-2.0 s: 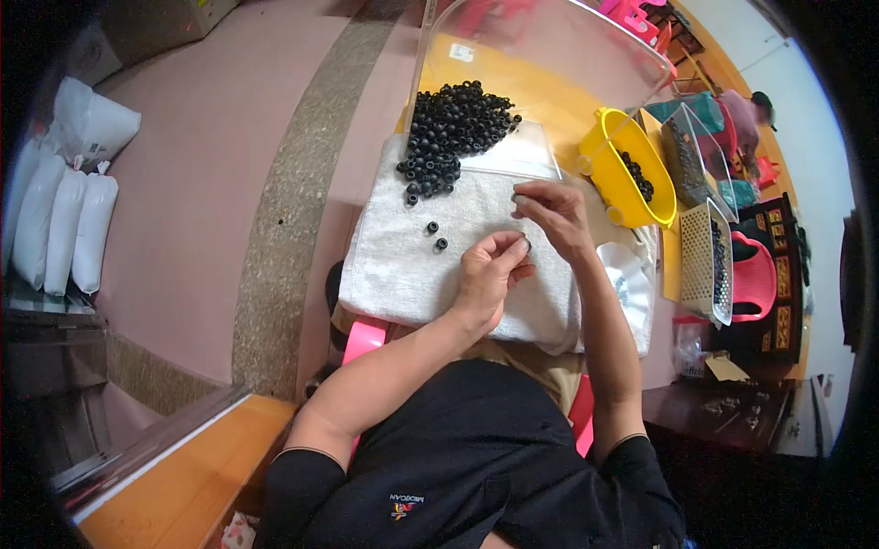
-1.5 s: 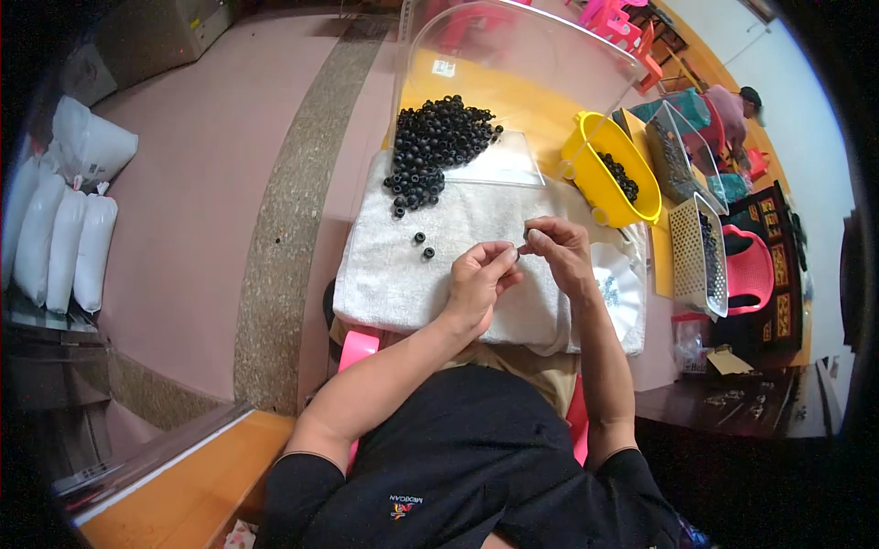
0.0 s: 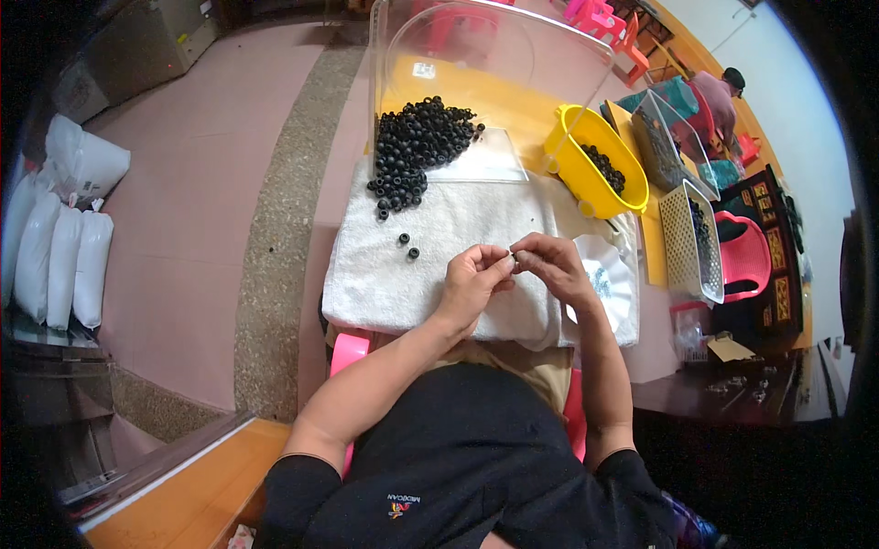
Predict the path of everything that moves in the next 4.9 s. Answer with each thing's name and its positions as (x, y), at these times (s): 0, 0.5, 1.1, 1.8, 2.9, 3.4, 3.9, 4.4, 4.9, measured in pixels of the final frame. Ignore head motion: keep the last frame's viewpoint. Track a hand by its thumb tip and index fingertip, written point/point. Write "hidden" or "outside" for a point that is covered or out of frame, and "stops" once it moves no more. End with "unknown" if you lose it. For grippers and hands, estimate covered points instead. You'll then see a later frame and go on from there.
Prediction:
small black plastic wheel: (510, 257) (522, 274) (526, 281) hidden hidden hidden hidden hidden hidden
small black plastic wheel: (515, 254) (529, 269) (532, 279) (520, 268) (539, 266) (655, 177) hidden hidden hidden
left hand: (509, 260)/(509, 257) (523, 272)/(514, 267) (526, 283)/(516, 275) (516, 270)/(506, 266) (522, 277)/(516, 273) (518, 271)/(513, 271) (517, 271)/(514, 271) (514, 265)/(514, 265) (505, 263)/(507, 259)
right hand: (521, 255)/(515, 251) (533, 267)/(523, 267) (536, 277)/(528, 279) (516, 282)/(524, 259) (541, 273)/(550, 256) (647, 180)/(658, 168) (574, 172)/(575, 165) (433, 214)/(425, 200) (437, 207)/(433, 196)

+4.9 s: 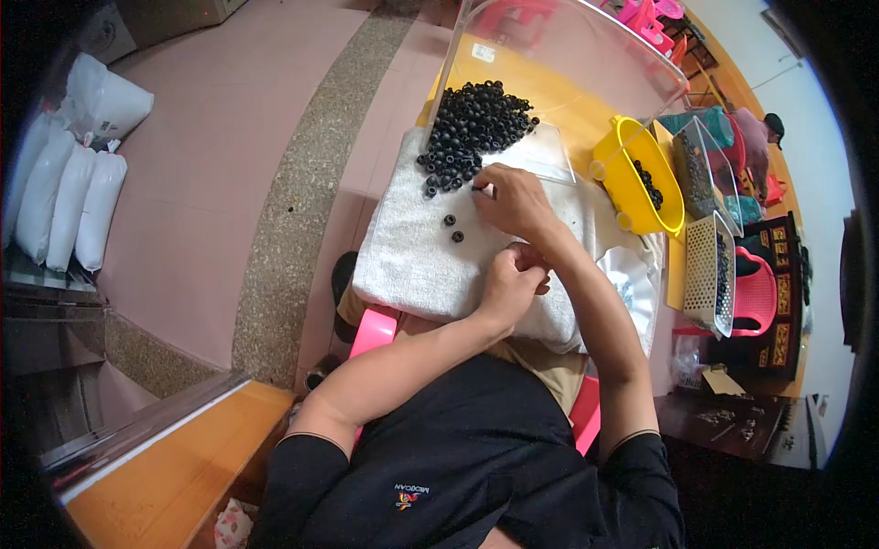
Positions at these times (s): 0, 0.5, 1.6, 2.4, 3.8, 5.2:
small black plastic wheel: (477, 188) (543, 242) (549, 262) (549, 265) (550, 269) (551, 274)
left hand: (544, 262)/(546, 259) (530, 235)/(536, 238) (543, 255)/(547, 251) (545, 259)/(548, 257) (548, 264)/(547, 262) (549, 267)/(549, 265)
right hand: (483, 193)/(480, 182) (547, 244)/(545, 238) (571, 268)/(572, 255) (623, 288)/(625, 278) (610, 319)/(610, 307) (618, 303)/(619, 299)

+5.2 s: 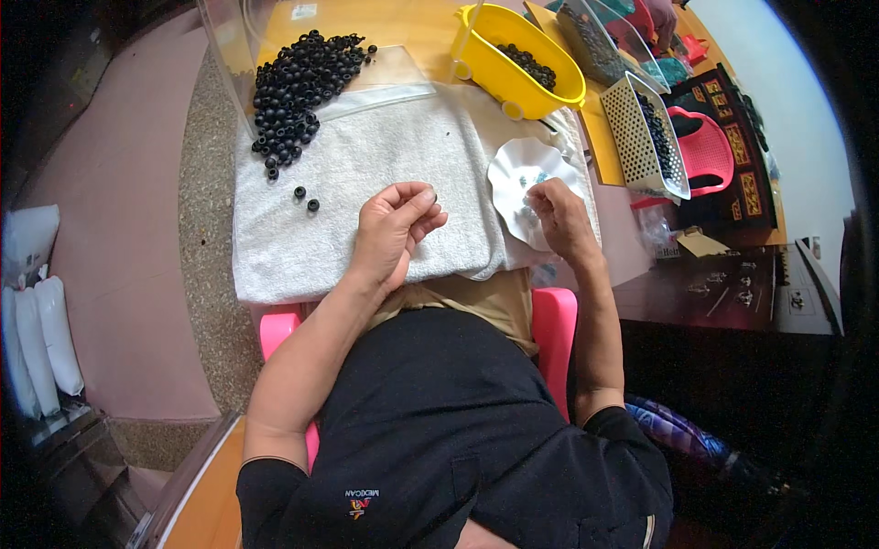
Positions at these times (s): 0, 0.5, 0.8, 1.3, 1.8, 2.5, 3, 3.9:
small black plastic wheel: (434, 199) (459, 214) (474, 228) (469, 218) hidden hidden hidden (448, 195)
thin metal axle pin: (530, 196) (503, 202) (478, 225) (475, 216) hidden hidden hidden hidden
left hand: (427, 193)/(429, 190) (456, 213)/(457, 207) (470, 230)/(469, 220) (468, 223)/(464, 217) (438, 188)/(444, 185) (451, 202)/(452, 201) (447, 199)/(448, 199) (446, 196)/(450, 193)
right hand: (537, 201)/(537, 196) (507, 204)/(506, 205) (479, 221)/(481, 224) (474, 226)/(470, 223) (427, 180)/(419, 165) (316, 162)/(305, 152) (317, 163)/(308, 150) (382, 145)/(380, 144)

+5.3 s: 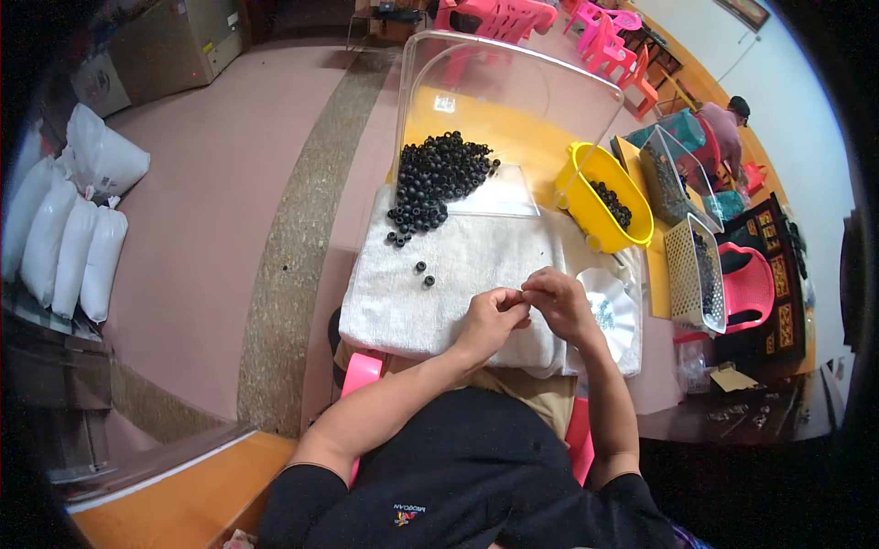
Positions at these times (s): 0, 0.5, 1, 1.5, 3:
small black plastic wheel: (523, 292) (529, 297) (530, 301) (537, 309) (542, 314)
left hand: (527, 304)/(531, 302) (529, 310)/(531, 308) (532, 317)/(534, 315) (538, 319)/(536, 314) (536, 324)/(533, 319)
right hand: (530, 296)/(528, 291) (534, 300)/(535, 293) (535, 306)/(536, 299) (541, 310)/(538, 307) (547, 310)/(546, 306)

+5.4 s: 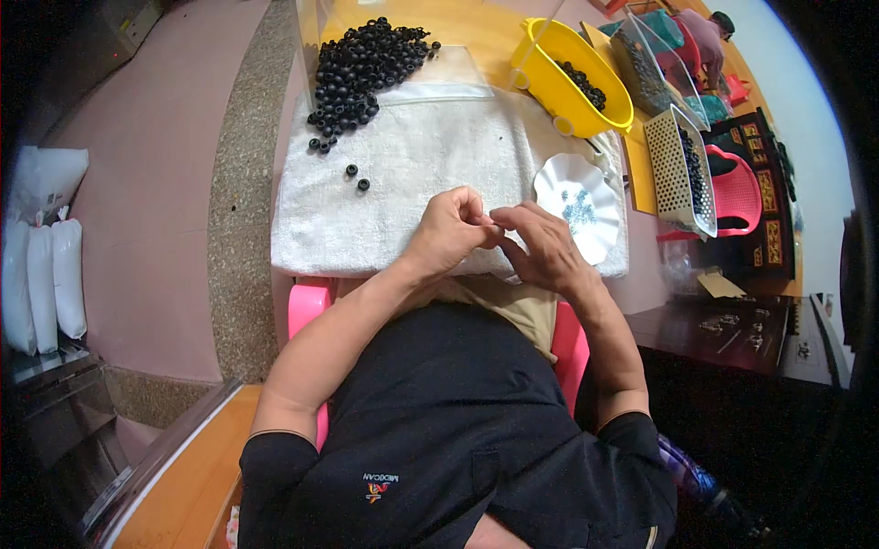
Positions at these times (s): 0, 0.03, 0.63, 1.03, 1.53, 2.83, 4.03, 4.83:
small black plastic wheel: (497, 226) (498, 227) (500, 222) (562, 165) hidden hidden hidden hidden
small black plastic wheel: (352, 170) (352, 170) (352, 170) (352, 170) (352, 170) hidden (489, 207) (492, 212)
left hand: (497, 229)/(484, 219) (498, 229)/(483, 219) (500, 225)/(483, 215) (491, 211)/(481, 208) (501, 213)/(493, 213) (473, 183)/(477, 183) (484, 202)/(484, 196) (488, 205)/(486, 202)
right hand: (504, 241)/(498, 213) (503, 241)/(498, 213) (498, 234)/(502, 214) (558, 177)/(567, 159) (514, 110)/(516, 95) (490, 190)/(485, 179) (583, 226)/(584, 213) (579, 235)/(578, 232)

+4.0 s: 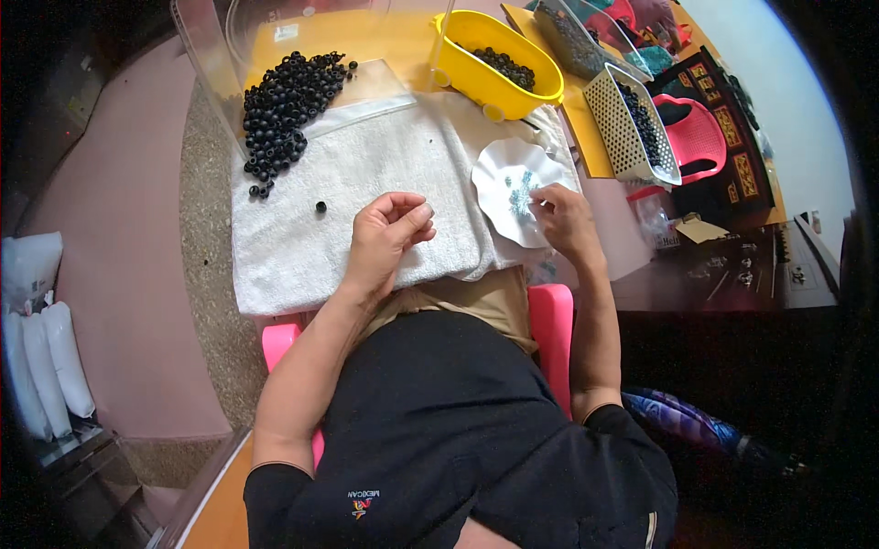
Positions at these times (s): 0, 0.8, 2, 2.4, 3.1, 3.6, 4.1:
small black plastic wheel: (430, 213) (433, 217) hidden hidden hidden (458, 233) (455, 237)
thin metal axle pin: hidden hidden hidden hidden (514, 198) (463, 227) (463, 232)
left hand: (425, 208)/(424, 203) (429, 211)/(427, 208) (431, 213)/(428, 211) (431, 213)/(428, 210) (433, 213)/(431, 210) (450, 230)/(452, 224) (452, 231)/(453, 227)
right hand: (536, 207)/(535, 194) (535, 217)/(533, 214) (520, 214)/(516, 206) (516, 213)/(513, 210) (518, 202)/(521, 194) (468, 229)/(466, 226) (463, 235)/(464, 234)

